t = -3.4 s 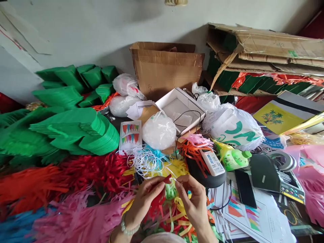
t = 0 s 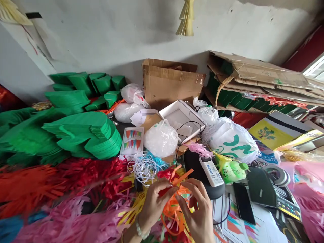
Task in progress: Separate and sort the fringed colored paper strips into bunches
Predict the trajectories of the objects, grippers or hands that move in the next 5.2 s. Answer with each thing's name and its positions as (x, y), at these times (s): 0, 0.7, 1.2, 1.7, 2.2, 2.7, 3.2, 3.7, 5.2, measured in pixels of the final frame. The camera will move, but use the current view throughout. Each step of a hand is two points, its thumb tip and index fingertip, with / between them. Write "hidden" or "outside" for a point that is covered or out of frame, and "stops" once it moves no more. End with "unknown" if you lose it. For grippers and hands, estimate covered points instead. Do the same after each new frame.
white string: hidden hidden (182, 183) (172, 179) (174, 183) (195, 181) (200, 182) (200, 179) (166, 214)
orange fringed paper tassel: (175, 197) (172, 198) (170, 191) (171, 213) (172, 208) (172, 202) (173, 187) (180, 191) (213, 217)
left hand: (176, 188)/(176, 190) (175, 188)/(177, 193) (164, 182)/(165, 169) (166, 183)/(167, 187) (168, 188)/(169, 187) (172, 190)/(175, 193) (174, 193)/(179, 193) (173, 196)/(178, 196) (158, 189)/(161, 204)
right hand: (178, 196)/(180, 186) (177, 191)/(176, 189) (183, 185)/(181, 190) (172, 182)/(172, 190) (173, 184)/(174, 190) (178, 189)/(175, 189) (182, 193)/(179, 188) (179, 195)/(174, 194) (168, 205)/(167, 212)

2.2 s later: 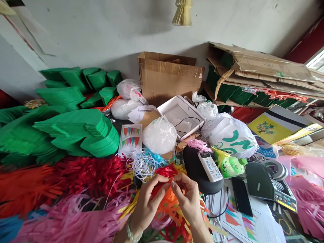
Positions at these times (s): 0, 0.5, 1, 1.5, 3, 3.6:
white string: (173, 181) (194, 179) (199, 179) (199, 176) (165, 211) (173, 204)
orange fringed paper tassel: (171, 205) (171, 199) (172, 183) (179, 187) (211, 211) (211, 211)
left hand: (166, 185)/(167, 185) (170, 188)/(173, 190) (172, 190)/(178, 191) (171, 193)/(177, 194) (156, 188)/(159, 202) (171, 186)/(169, 198)
right hand: (172, 181)/(172, 188) (176, 186)/(173, 187) (180, 190)/(177, 186) (177, 192)/(173, 191) (167, 202)/(166, 208) (173, 198)/(171, 200)

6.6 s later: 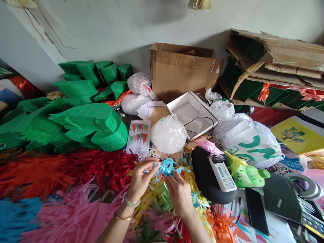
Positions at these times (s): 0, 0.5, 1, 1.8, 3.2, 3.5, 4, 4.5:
white string: hidden hidden (176, 192) (177, 178) hidden hidden (178, 187) (128, 187)
blue fringed paper tassel: (168, 167) (138, 150) (160, 186) (169, 200) (169, 205) (170, 208) (168, 210) (169, 213)
left hand: (157, 165)/(159, 164) (133, 142)/(137, 141) (165, 163)/(169, 169) (179, 185)/(178, 181) (177, 187)/(172, 184) (180, 190)/(176, 183) (177, 189)/(178, 195) (58, 170)/(69, 172)
right hand: (170, 179)/(166, 183) (176, 180)/(173, 183) (178, 183)/(176, 189) (180, 182)/(179, 187) (184, 187)/(186, 186) (182, 188)/(183, 186) (179, 192)/(178, 189) (187, 203)/(189, 200)

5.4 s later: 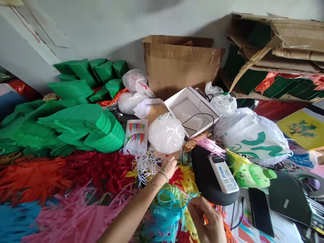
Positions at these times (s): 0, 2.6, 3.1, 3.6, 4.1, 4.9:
white string: (181, 192) (174, 191) (174, 192) (175, 192) (176, 193) (175, 195)
red fringed paper tassel: (176, 177) (161, 191) (166, 193) (170, 200) (162, 201) (165, 196)
left hand: (177, 167)/(176, 168) (167, 193)/(171, 189) (170, 194)/(167, 196) (176, 208)/(179, 206) (167, 193)/(169, 192) (170, 198)/(168, 201)
right hand: (190, 206)/(190, 212) (182, 203)/(181, 189) (182, 197)/(182, 182) (184, 203)/(180, 179) (179, 202)/(180, 210) (177, 197)/(176, 202)

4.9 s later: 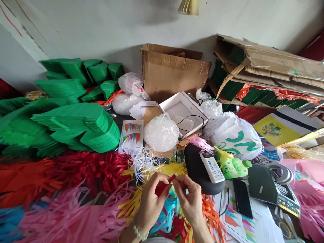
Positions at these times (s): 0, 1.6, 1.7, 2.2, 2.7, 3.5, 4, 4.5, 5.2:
white string: (173, 180) (166, 208) (168, 211) (183, 196) (194, 179) (178, 181) (167, 183) (166, 183) (187, 187)
red fringed paper tassel: (163, 187) (170, 176) stops
pink fringed paper tassel: (201, 144) (201, 144) (201, 144) (201, 144) (195, 149) (172, 191) (165, 199) (167, 197) (169, 202)
left hand: (168, 184)/(167, 185) (168, 208)/(171, 208) (166, 207)/(170, 209) (191, 155)/(191, 156) (188, 155)/(192, 151) (158, 179)/(163, 184) (159, 180)/(165, 188) (161, 190)/(164, 179) (166, 186)/(169, 189)
right hand: (175, 181)/(174, 187) (166, 213)/(162, 198) (168, 214)/(166, 215) (191, 201)/(189, 208) (203, 187)/(200, 192) (175, 201)/(174, 204) (168, 188)/(169, 190) (169, 186)/(169, 189) (172, 183)/(171, 181)

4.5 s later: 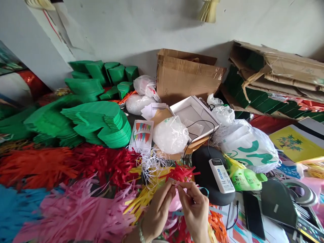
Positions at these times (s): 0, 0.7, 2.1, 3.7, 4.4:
white string: (176, 186) (197, 193) hidden (219, 194) (281, 233)
blue fringed paper tassel: (182, 198) (182, 198) (182, 198) (204, 213) (194, 216)
pink fringed paper tassel: (175, 200) (177, 205) (179, 182) (223, 228) (243, 236)
left hand: (171, 192)/(173, 181) (176, 189)/(179, 192) (176, 191)/(182, 190) (187, 215)/(191, 196) (174, 223)/(179, 218)
right hand: (179, 189)/(178, 192) (182, 186)/(181, 184) (180, 189)/(182, 200) (228, 211)/(227, 214) outside

